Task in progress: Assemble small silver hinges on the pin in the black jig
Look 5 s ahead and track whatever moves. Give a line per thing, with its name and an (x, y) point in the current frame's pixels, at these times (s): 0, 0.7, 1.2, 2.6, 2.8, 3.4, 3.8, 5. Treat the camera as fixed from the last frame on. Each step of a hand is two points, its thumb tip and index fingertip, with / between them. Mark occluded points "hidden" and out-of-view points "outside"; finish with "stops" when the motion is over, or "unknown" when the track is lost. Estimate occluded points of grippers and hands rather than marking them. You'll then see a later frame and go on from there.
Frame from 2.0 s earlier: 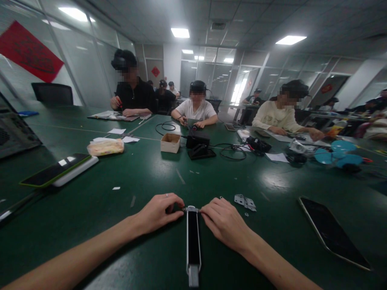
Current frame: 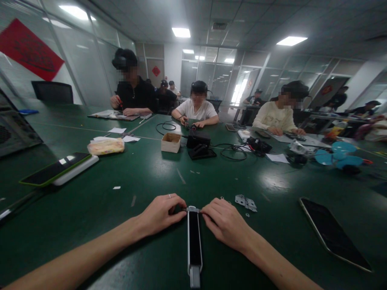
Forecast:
right hand: (205, 215)/(201, 215) (205, 215)/(201, 215) (205, 215)/(201, 214) (219, 199)/(213, 195) (226, 193)/(219, 190) (226, 198)/(221, 197) (224, 198)/(224, 200) (204, 216)/(197, 215)

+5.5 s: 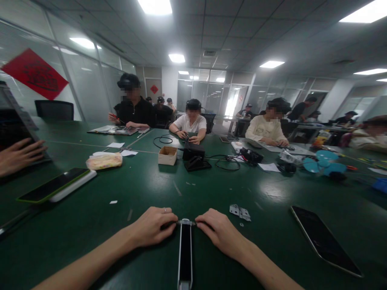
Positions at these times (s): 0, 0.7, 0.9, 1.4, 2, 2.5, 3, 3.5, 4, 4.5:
right hand: (200, 225)/(194, 224) (199, 226)/(195, 226) (200, 226)/(196, 226) (201, 227)/(196, 225) (199, 227)/(195, 225) (198, 228)/(193, 222) (196, 228)/(193, 224) (195, 228)/(192, 223) (195, 227)/(193, 224) (216, 205)/(211, 200)

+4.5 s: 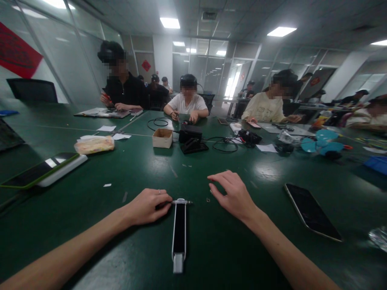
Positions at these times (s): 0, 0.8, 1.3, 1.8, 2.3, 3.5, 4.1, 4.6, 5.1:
silver hinge plate: (229, 189) (229, 189) (229, 189) (229, 189) (229, 189) hidden (210, 188) (195, 195) (180, 217)
left hand: (169, 205)/(171, 207) (169, 205)/(172, 207) (170, 205)/(173, 206) (170, 205)/(173, 207) (170, 205)/(172, 207) (172, 199)/(174, 198) (171, 201)/(173, 202) (171, 202)/(176, 193) (177, 228)/(186, 208)
right hand: (211, 185)/(206, 181) (213, 190)/(212, 192) (196, 202)/(194, 202) (195, 206)/(193, 206) (193, 206)/(191, 205) (222, 183)/(222, 180) (213, 182)/(212, 184) (198, 191)/(196, 190) (188, 209)/(184, 203)

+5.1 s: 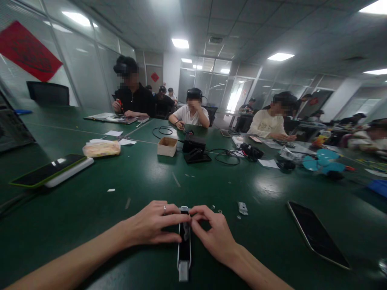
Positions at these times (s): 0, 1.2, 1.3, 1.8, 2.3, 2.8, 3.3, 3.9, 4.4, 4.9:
silver hinge plate: (186, 228) (169, 211) (169, 211) (170, 211) (172, 215) (172, 214) hidden hidden hidden hidden
silver hinge plate: (242, 208) (242, 208) (242, 208) (242, 208) (242, 208) (239, 202) (236, 196) (206, 216) (201, 217) (198, 220)
left hand: (181, 240)/(191, 219) (170, 201)/(173, 204) (171, 201)/(174, 204) (172, 201)/(175, 203) (174, 204)/(177, 203) (170, 208)/(175, 206) (172, 213)/(174, 213) (174, 214)/(175, 215) stops
right hand: (192, 220)/(189, 214) (199, 212)/(195, 213) (199, 212)/(195, 213) (198, 211)/(195, 213) (197, 213)/(194, 215) (222, 195)/(223, 197) (233, 194)/(236, 201) (198, 215)/(200, 217) (197, 221)/(196, 217) (199, 219)/(192, 215)

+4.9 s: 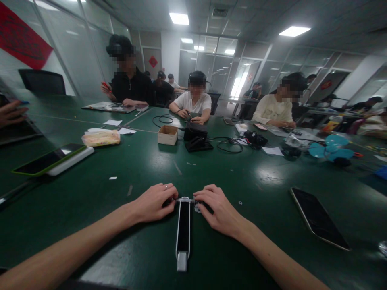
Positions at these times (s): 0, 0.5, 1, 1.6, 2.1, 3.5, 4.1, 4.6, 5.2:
small metal washer: (221, 197) (221, 197) (221, 197) (221, 197) (221, 197) (221, 197) (221, 197) (220, 193) (191, 209)
left hand: (173, 202)/(175, 203) (174, 202)/(175, 202) (175, 202)/(175, 202) (175, 202)/(176, 202) (175, 202)/(176, 202) (176, 198)/(177, 197) (174, 197)/(177, 195) (174, 197)/(178, 194) (186, 215)/(188, 214)
right hand: (200, 205)/(193, 201) (220, 189)/(214, 186) (212, 199)/(210, 199) (200, 203)/(196, 204) (200, 201)/(196, 202) (222, 191)/(217, 189) (222, 196)/(219, 197) (223, 192)/(220, 193) (195, 212)/(193, 212)

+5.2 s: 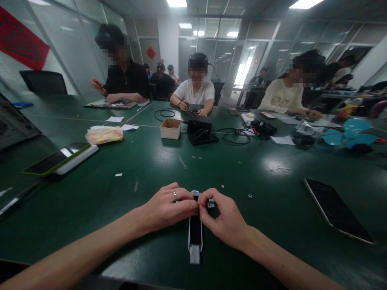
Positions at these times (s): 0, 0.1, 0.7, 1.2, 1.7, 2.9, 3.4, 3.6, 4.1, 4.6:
small metal washer: (198, 205) (198, 206) (198, 202) (196, 206) (200, 213) hidden hidden hidden hidden hidden
left hand: (194, 211)/(195, 209) (194, 211)/(196, 211) (194, 204)/(197, 203) (194, 207)/(196, 207) (187, 202)/(191, 201) (179, 193)/(177, 190) (183, 195)/(183, 192) (184, 196)/(185, 193) (184, 195)/(186, 193) (184, 196)/(184, 196)
right hand: (202, 207)/(201, 208) (202, 208)/(201, 209) (200, 205)/(200, 205) (201, 209)/(197, 207) (207, 213)/(199, 211) (207, 197)/(206, 199) stops

